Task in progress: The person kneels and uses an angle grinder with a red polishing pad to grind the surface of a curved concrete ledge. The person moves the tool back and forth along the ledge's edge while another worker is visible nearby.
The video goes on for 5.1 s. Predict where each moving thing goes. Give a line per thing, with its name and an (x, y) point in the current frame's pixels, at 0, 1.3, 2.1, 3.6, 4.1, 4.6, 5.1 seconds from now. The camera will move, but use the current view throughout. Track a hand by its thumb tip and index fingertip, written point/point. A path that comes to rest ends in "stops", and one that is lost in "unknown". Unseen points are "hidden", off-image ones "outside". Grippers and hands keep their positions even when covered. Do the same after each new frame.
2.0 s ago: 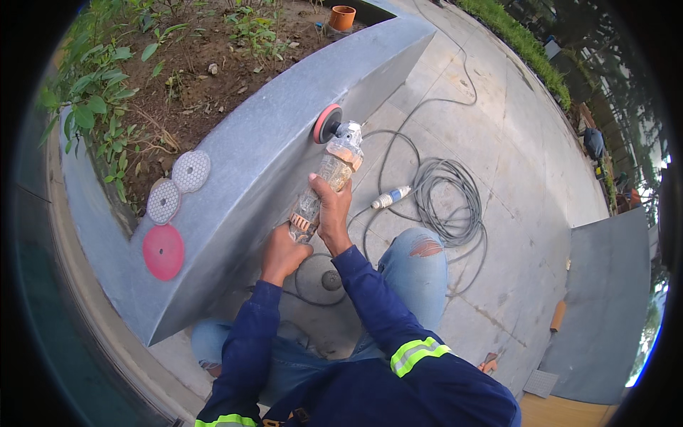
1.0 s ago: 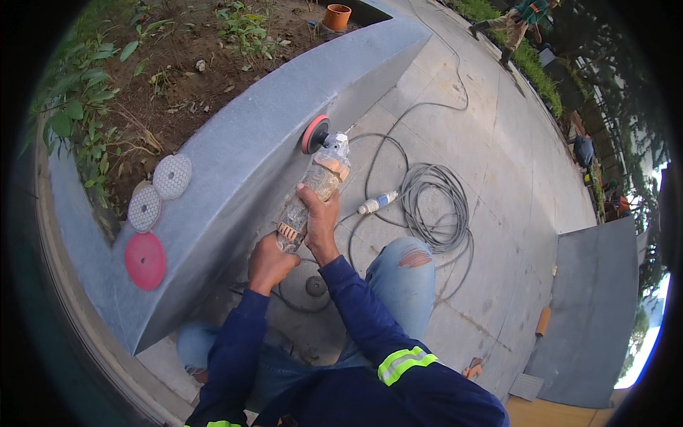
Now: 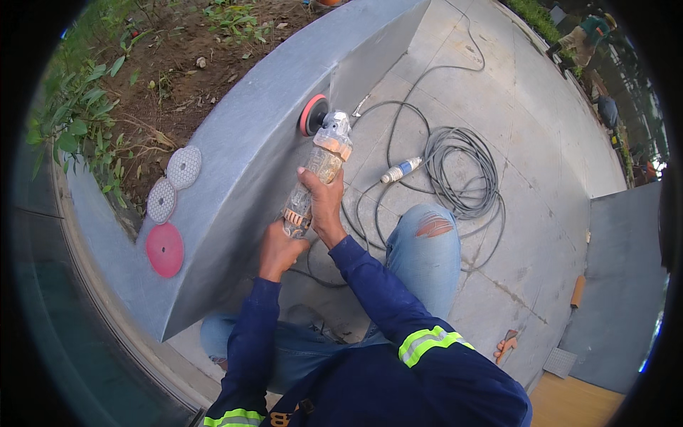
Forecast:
angle grinder with red polishing pad: (324, 163) (324, 166) (329, 162) (302, 163) (305, 152) (287, 170) (299, 154)
left hand: (306, 242)/(299, 230) (308, 246)/(301, 234) (309, 241)/(302, 228) (287, 243)/(280, 228) (289, 233)/(282, 219) (282, 246)/(274, 234) (292, 234)/(285, 223)
right hand: (303, 169)/(320, 159) (302, 171)/(318, 162) (305, 169)/(321, 158) (286, 166)/(304, 157) (286, 157)/(306, 147) (277, 173)/(296, 162) (285, 159)/(305, 146)

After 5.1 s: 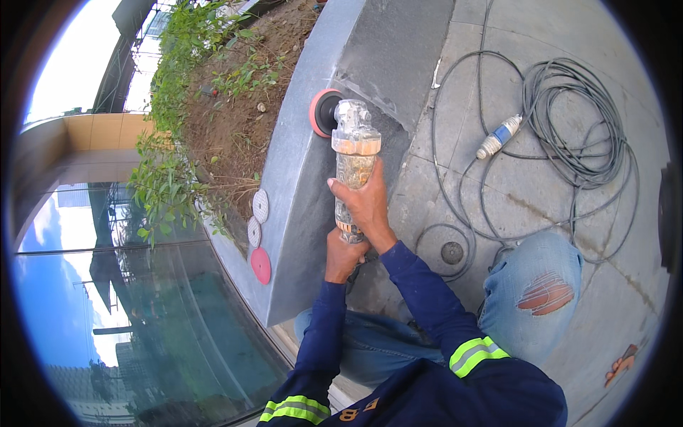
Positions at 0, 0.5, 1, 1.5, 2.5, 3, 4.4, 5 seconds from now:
angle grinder with red polishing pad: (354, 165) (356, 144) (362, 176) (351, 137) (364, 170) (360, 159) (375, 148) (355, 201)
left hand: (369, 240)/(365, 230) (372, 219)/(367, 209) (380, 244)/(374, 233) (376, 212)/(371, 203) (382, 239)/(377, 229) (383, 232)/(377, 224) (388, 224)/(381, 213) (358, 269)/(353, 256)
right hand: (330, 181)/(357, 157) (333, 157)/(361, 136) (342, 187)/(368, 165) (332, 155)/(358, 133) (342, 181)/(367, 160) (339, 173)/(365, 151) (353, 160)/(374, 142) (337, 209)/(354, 191)

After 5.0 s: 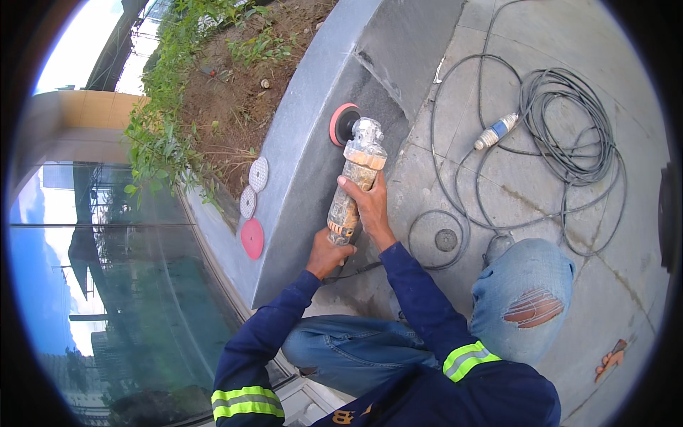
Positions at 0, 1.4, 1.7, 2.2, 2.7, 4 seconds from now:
angle grinder with red polishing pad: (357, 176) (379, 180) (373, 169) (362, 193) (371, 190) (347, 217)
left hand: (354, 248)/(349, 235) (379, 249)/(372, 238) (354, 228)/(370, 227) (347, 261)/(353, 252) (207, 233)/(210, 232) (221, 227)/(218, 243)
right hand: (341, 180)/(358, 165) (371, 173)/(370, 170) (368, 157)/(366, 154) (346, 197)/(349, 186) (364, 182)/(367, 176) (335, 219)/(342, 201)

